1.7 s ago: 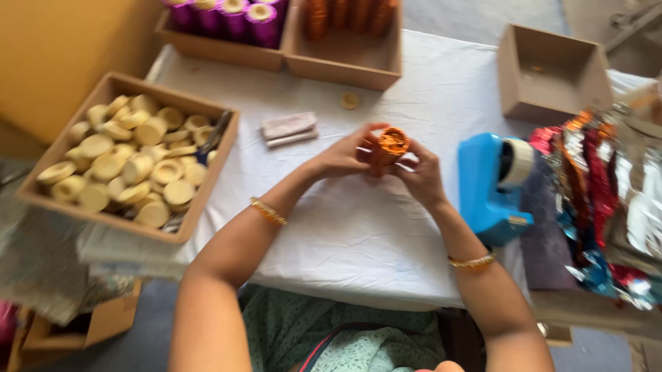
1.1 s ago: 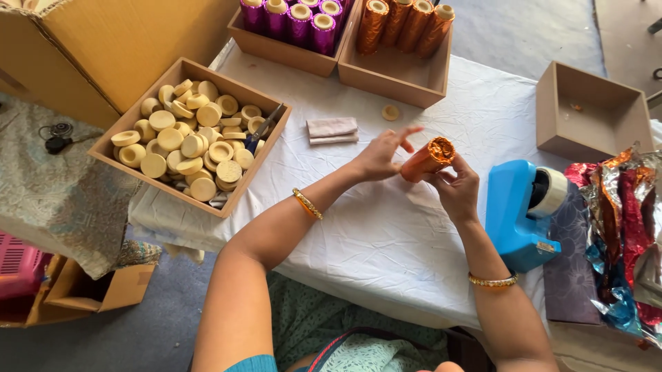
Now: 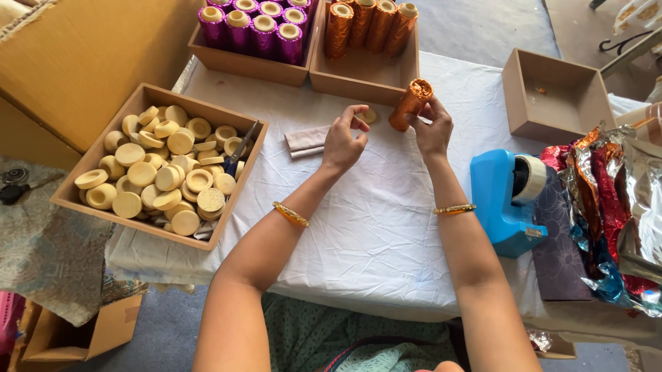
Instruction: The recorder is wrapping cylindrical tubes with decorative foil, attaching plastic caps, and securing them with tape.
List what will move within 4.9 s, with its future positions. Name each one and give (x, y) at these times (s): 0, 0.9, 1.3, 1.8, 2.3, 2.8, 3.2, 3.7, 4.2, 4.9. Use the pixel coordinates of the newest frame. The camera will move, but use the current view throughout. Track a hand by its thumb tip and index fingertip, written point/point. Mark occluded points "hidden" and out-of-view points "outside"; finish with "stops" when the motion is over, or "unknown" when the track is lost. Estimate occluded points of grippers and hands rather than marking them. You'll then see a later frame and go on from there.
cream round plastic cap: (369, 115) hidden hidden hidden (406, 144) (409, 145) (413, 147) (417, 148) hidden hidden
small folded whitish cloth: (307, 142) (326, 150) (325, 144) (398, 139) (391, 167) (386, 167) (394, 169) (405, 170) (408, 162) (418, 160)
left hand: (361, 135)/(365, 109) (322, 121)/(326, 122) (325, 163)/(330, 132) (417, 154)/(419, 144) (400, 146)/(404, 132) (400, 140)/(418, 142) (426, 151)/(433, 139) (412, 146)/(429, 141) (418, 142)/(440, 149) (420, 145)/(445, 148)
right hand: (404, 116)/(420, 90) (360, 139)/(356, 128) (385, 167)/(381, 166) (407, 164)/(412, 157) (406, 160)/(413, 152) (402, 172)/(408, 155) (408, 167)/(429, 151) (411, 166)/(421, 158) (401, 183)/(414, 174) (408, 176)/(420, 173)

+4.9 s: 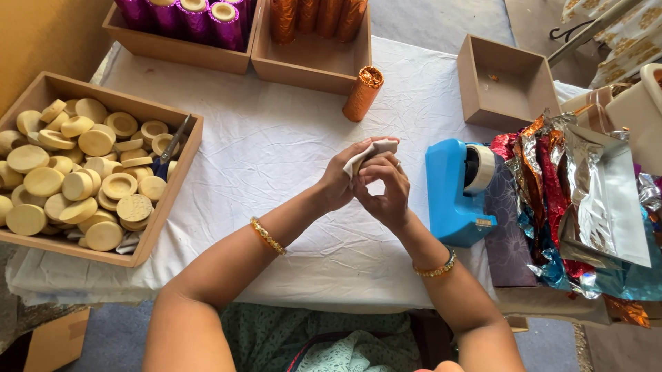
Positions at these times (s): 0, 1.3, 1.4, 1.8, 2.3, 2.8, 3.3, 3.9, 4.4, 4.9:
left hand: (365, 141)/(391, 143) (371, 140)/(383, 142) (369, 137)/(381, 145) (368, 135)/(378, 143) (367, 136)/(374, 148) (364, 133)/(372, 145) (364, 131)/(371, 148) (363, 133)/(370, 149) (364, 133)/(372, 149) (361, 132)/(375, 150)
right hand: (353, 175)/(364, 171) (368, 164)/(378, 155) (365, 166)/(373, 153) (367, 166)/(380, 152) (365, 162)/(377, 143) (362, 164)/(374, 143) (359, 167)/(369, 145) (355, 168)/(368, 141) (353, 168)/(362, 145) (356, 167)/(362, 151)

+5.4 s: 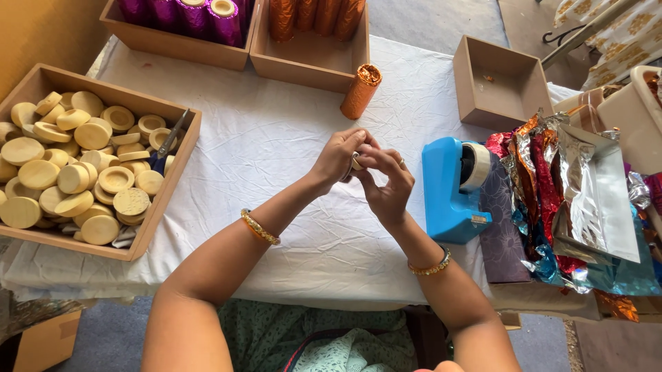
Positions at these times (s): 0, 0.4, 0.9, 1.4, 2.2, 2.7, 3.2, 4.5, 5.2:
cream round plastic cap: (356, 162) (356, 163) (355, 165) hidden hidden (359, 158) (370, 149) (380, 141) (379, 143)
small folded whitish cloth: (351, 165) (351, 166) (360, 153) hidden hidden (354, 141) (352, 163) (367, 143) (372, 148)
left hand: (362, 132)/(371, 149) (364, 134)/(372, 150) (365, 135)/(376, 153) (366, 139)/(369, 149) (364, 137)/(363, 146) (349, 132)/(356, 126) (357, 145)/(361, 133) (373, 142)/(373, 144) (366, 149)/(366, 146)
right hand: (354, 167)/(363, 148) (355, 168)/(366, 147) (355, 169)/(365, 154) (357, 171)/(368, 147) (353, 169)/(367, 140) (364, 159)/(369, 141) (365, 152)/(369, 136) (376, 149)/(381, 127) (367, 156)/(373, 132)

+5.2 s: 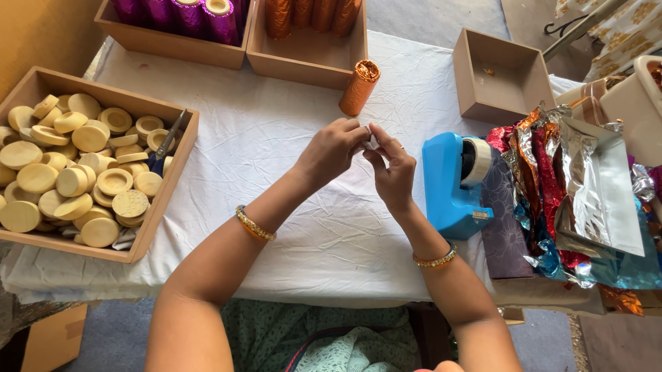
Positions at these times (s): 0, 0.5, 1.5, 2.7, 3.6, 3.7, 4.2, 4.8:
cream round plastic cap: (376, 137) (375, 138) (365, 146) (371, 141) (367, 144) (369, 142) (368, 145) (368, 149)
small folded whitish cloth: (369, 142) (365, 140) (354, 153) (365, 140) (347, 152) (351, 150) (364, 144) (346, 156)
right hand: (365, 151)/(370, 125) (368, 148)/(378, 123) (359, 154)/(363, 132) (368, 147)/(370, 128) (360, 152)/(366, 132) (360, 151)/(366, 131) (362, 152)/(361, 135) (358, 158)/(364, 137)

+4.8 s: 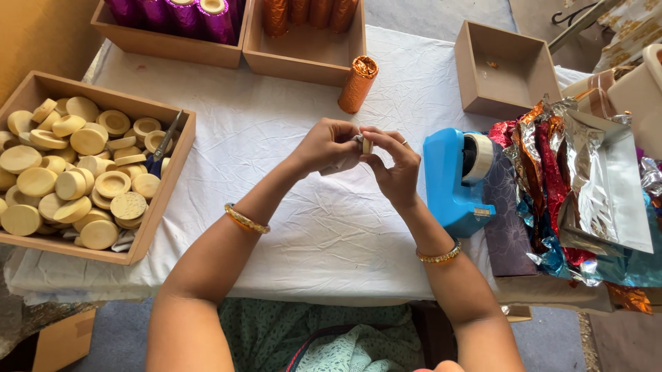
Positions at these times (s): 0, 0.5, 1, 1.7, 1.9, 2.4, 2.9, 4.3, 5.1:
small folded whitish cloth: (346, 153) (355, 148) (358, 142) (356, 146) (356, 145) (356, 143) (334, 160) (356, 145) (365, 132)
left hand: (359, 143)/(361, 146) (363, 133)/(364, 140) (360, 142)/(361, 137) (361, 147)/(361, 141) (361, 148)/(364, 139) (363, 146)/(360, 140) (354, 148)/(357, 148) (349, 128)/(368, 118) (358, 129)/(376, 130)
right hand: (357, 155)/(363, 133) (360, 153)/(371, 129) (361, 150)/(368, 128) (362, 149)/(366, 128) (369, 147)/(370, 128) (361, 151)/(367, 130) (352, 162)/(360, 140) (361, 146)/(364, 140) (361, 151)/(364, 148)

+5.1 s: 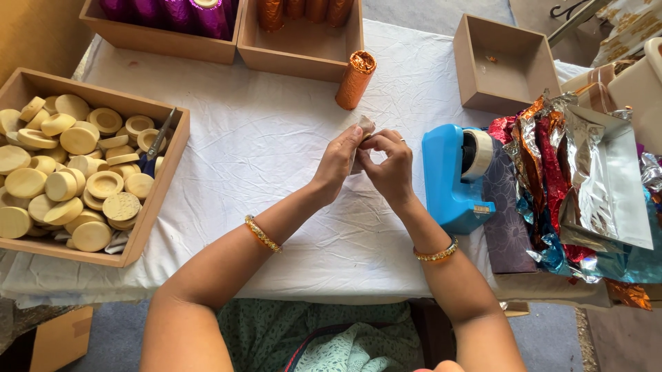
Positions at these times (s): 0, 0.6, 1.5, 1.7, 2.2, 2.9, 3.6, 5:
small folded whitish cloth: (363, 131) (366, 132) (362, 132) (357, 135) (358, 138) (374, 139) (374, 140) (360, 137)
left hand: (356, 128)/(375, 129) (358, 126)/(379, 130) (358, 127)/(375, 136) (359, 132)/(373, 132) (360, 134)/(372, 136) (372, 144)/(386, 127) (372, 149)/(388, 124) (349, 131)/(367, 142)
right hand: (359, 150)/(363, 147) (350, 160)/(357, 158) (350, 159)/(357, 155) (349, 161)/(354, 155) (349, 162)/(352, 153) (361, 150)/(365, 146) (380, 140)/(372, 139) (349, 159)/(356, 157)

